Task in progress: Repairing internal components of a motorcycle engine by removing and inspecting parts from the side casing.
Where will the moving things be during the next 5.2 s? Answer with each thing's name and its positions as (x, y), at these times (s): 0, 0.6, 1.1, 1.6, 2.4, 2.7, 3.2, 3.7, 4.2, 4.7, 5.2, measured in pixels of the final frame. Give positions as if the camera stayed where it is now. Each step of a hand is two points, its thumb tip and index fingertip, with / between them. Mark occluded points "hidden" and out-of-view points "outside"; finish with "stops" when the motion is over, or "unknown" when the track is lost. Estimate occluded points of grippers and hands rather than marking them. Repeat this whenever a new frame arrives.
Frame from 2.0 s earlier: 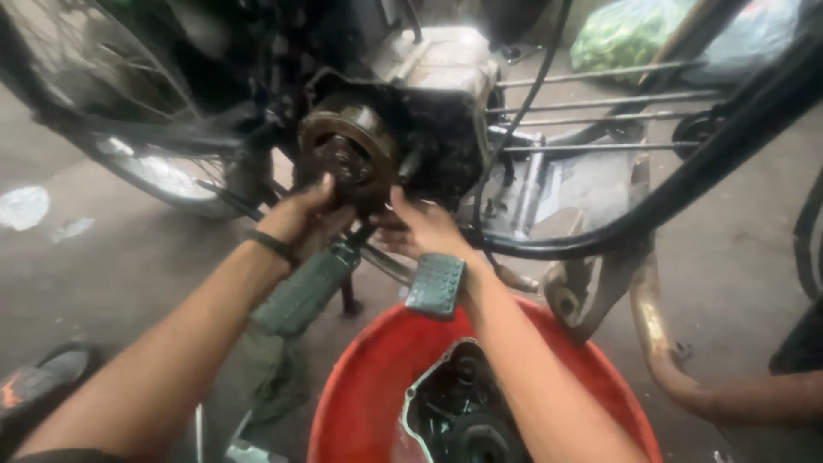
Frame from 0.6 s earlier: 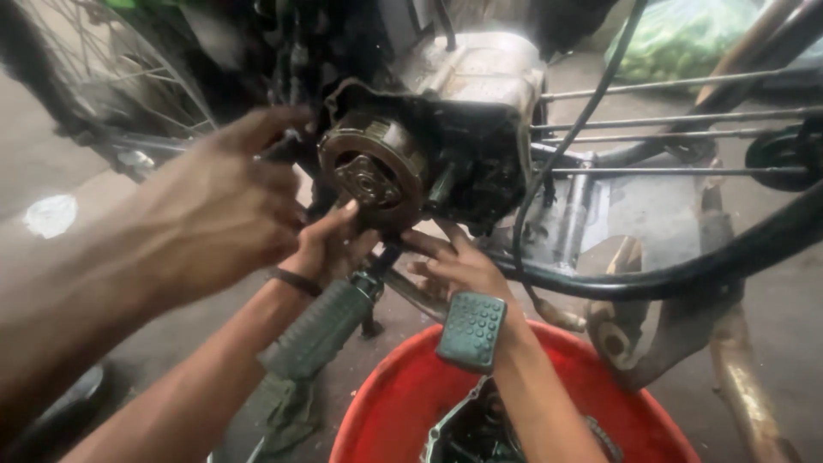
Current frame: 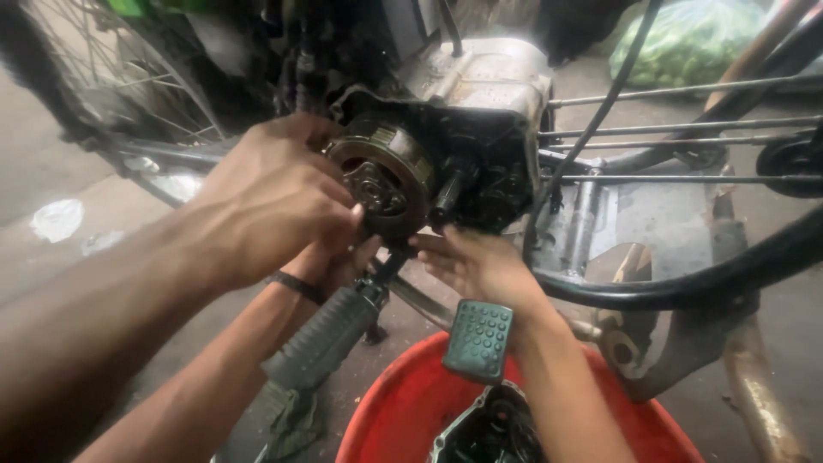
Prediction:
left hand: (338, 226)/(327, 234) (362, 219)/(347, 245) (364, 228)/(360, 243) (364, 228)/(357, 247) (383, 223)/(365, 130) (366, 192)/(375, 189) (357, 181)/(379, 181) (377, 192)/(377, 216) (386, 240)/(369, 226) (449, 311)/(429, 284) (450, 309)/(429, 284)
right hand: (446, 227)/(427, 230) (448, 210)/(426, 220) (438, 219)/(427, 216) (446, 232)/(434, 226) (436, 251)/(429, 222) (454, 225)/(436, 214) (435, 238)/(430, 199) (459, 239)/(452, 225) (499, 254)/(498, 256) (521, 242)/(526, 260) (523, 240)/(528, 249)

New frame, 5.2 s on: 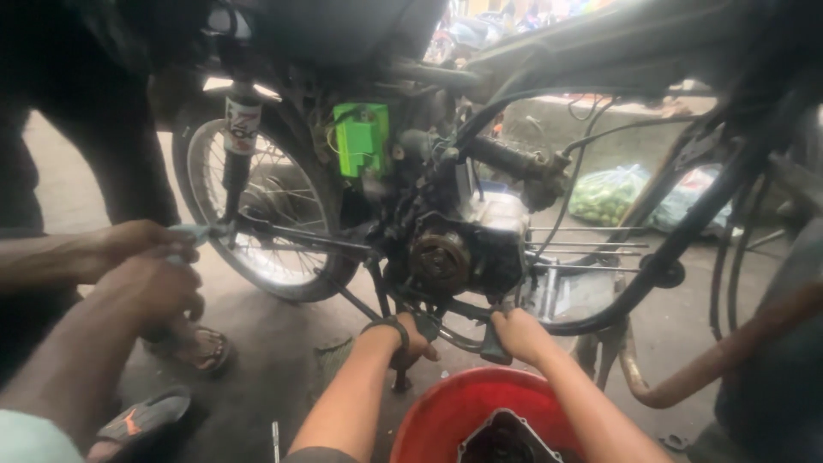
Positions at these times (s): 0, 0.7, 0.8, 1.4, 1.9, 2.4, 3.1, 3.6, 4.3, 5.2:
left hand: (436, 357)/(421, 340) (411, 266)/(414, 273) (409, 262)/(413, 270) (408, 250)/(410, 254) (405, 246)/(405, 252) (396, 249)/(408, 243) (403, 329)/(403, 327) (416, 381)/(429, 374) (401, 256)/(409, 246) (434, 270)/(434, 266)
right hand: (496, 313)/(500, 324) (470, 273)/(464, 289) (466, 269)/(456, 287) (460, 258)/(445, 264) (459, 259)/(444, 265) (452, 261)/(445, 276) (459, 269)/(462, 278) (494, 388)/(496, 374) (486, 418)/(485, 395) (478, 412)/(479, 394)

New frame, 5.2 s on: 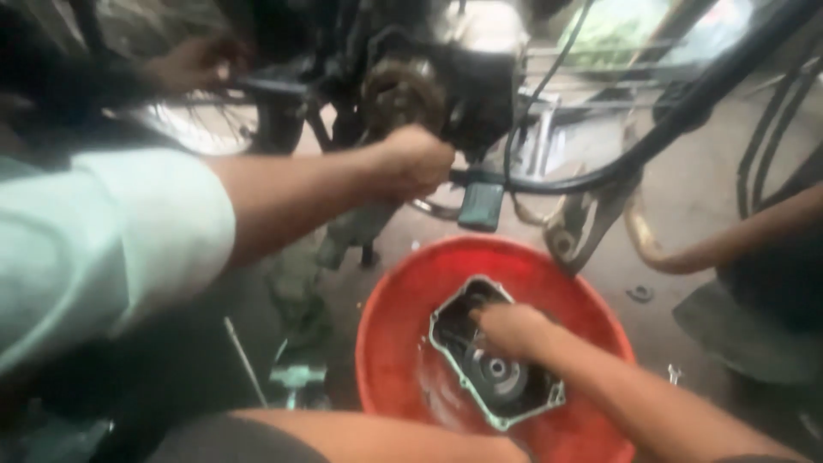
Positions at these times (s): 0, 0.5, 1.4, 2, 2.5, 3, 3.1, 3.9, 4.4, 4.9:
left hand: (411, 178)/(410, 170) (413, 180)/(411, 171) (430, 181)/(428, 163) (393, 194)/(417, 171) (398, 210)/(427, 160) (398, 202)/(412, 162) (392, 191)/(412, 155) (365, 177)/(379, 144) (380, 175)/(392, 140) (405, 185)/(412, 158)
right hand: (478, 343)/(477, 320) (474, 348)/(478, 330) (478, 352)/(485, 336) (479, 351)/(488, 336) (478, 353)/(488, 335) (481, 351)/(487, 335) (481, 352)/(487, 336) (480, 358)/(487, 342) (491, 341)/(496, 330) (509, 329)/(506, 314)

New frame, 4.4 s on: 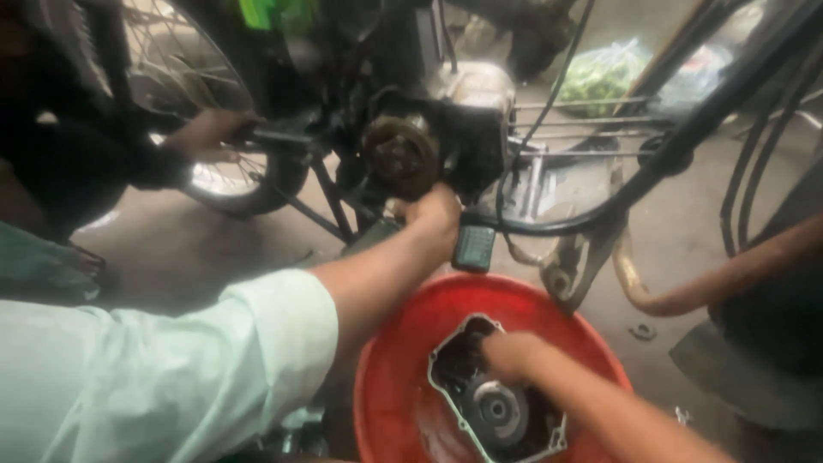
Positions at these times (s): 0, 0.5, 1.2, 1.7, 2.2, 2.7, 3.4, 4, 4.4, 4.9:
engine side casing cover: (491, 391) (491, 391) (491, 391) (491, 391) (491, 391) (491, 391) (478, 347) (491, 347) (505, 351) (505, 356)
left hand: (385, 216)/(396, 184) (408, 225)/(414, 199) (406, 234)/(420, 209) (416, 246)/(424, 214) (411, 255)/(420, 214) (492, 362)/(486, 325) (458, 398)/(435, 360) (464, 406)/(433, 352) stops
right hand: (492, 380)/(497, 368) (510, 367)/(507, 352) (510, 383)/(511, 371) (508, 388)/(512, 377) (513, 382)/(520, 371) (539, 380)/(524, 357) (525, 409)/(540, 383) (520, 403)/(537, 388) (523, 407)/(542, 393) (523, 404)/(540, 395)

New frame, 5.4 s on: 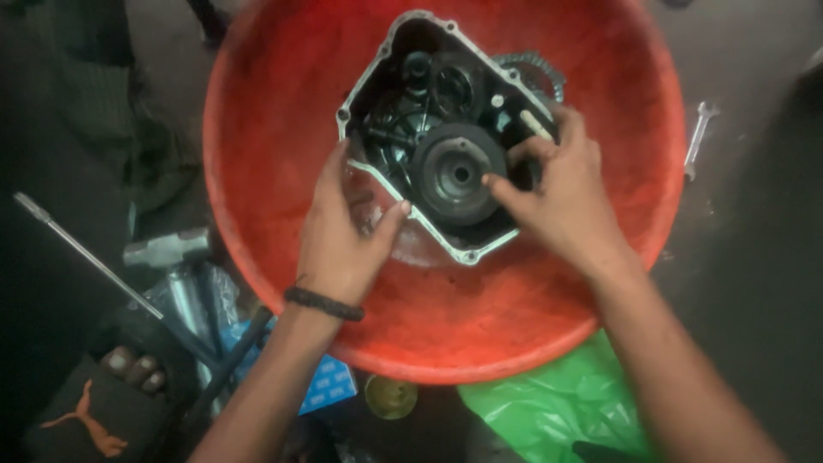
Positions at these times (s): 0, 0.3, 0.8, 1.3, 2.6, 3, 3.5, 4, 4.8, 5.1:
engine side casing cover: (449, 139) (456, 138) (471, 145) (469, 145) (462, 147) (457, 149) (452, 148) (454, 153) (463, 155) (475, 152)
left hand: (405, 211)/(340, 143) (388, 210)/(340, 146) (336, 202)/(317, 152) (337, 199)/(321, 154) (344, 199)/(340, 161) (343, 198)/(339, 158) (343, 198)/(339, 157) (346, 199)/(340, 156) (346, 202)/(340, 163) (349, 199)/(337, 156)

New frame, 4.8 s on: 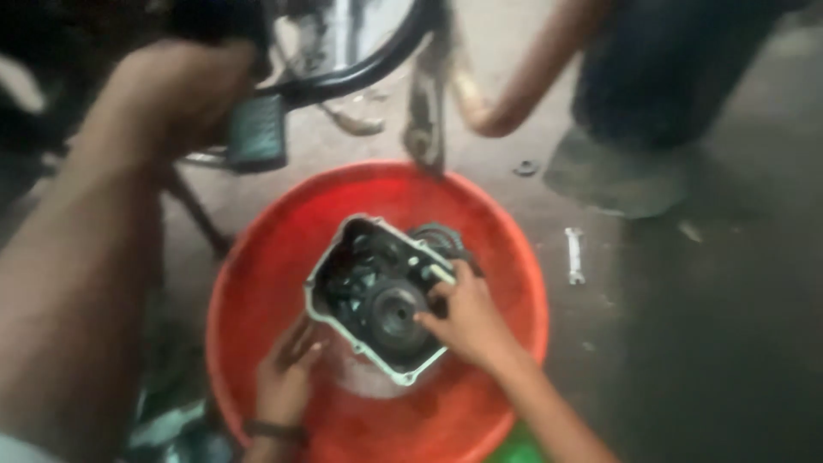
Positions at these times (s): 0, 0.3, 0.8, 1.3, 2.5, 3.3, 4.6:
engine side casing cover: (382, 298) (386, 295) (389, 297) (387, 299) (385, 302) (369, 311) (369, 311)
left hand: (315, 350)/(309, 320) (318, 347)/(307, 315) (325, 345)/(312, 312) (322, 348)/(311, 316) (239, 300)/(229, 273) (235, 396)/(230, 379) outside
right hand: (420, 320)/(433, 298) (424, 318)/(437, 298) (427, 320)/(440, 299) (422, 320)/(435, 298) (421, 320)/(432, 293) (424, 358)/(430, 334) (203, 93)/(209, 92)

